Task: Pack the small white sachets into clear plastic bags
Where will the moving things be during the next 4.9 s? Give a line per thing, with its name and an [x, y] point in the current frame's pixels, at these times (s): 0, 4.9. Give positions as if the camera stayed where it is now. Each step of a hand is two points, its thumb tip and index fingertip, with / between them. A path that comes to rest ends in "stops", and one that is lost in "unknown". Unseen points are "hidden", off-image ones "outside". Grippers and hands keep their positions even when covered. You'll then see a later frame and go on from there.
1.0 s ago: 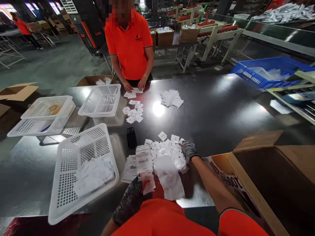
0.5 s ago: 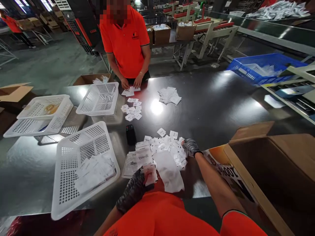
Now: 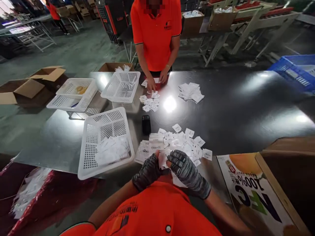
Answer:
clear plastic bag printed 'beauty': [163, 160] [151, 160]
left hand: [163, 150]/[171, 154] [152, 172]/[158, 167]
right hand: [168, 164]/[162, 166] [158, 163]/[158, 170]

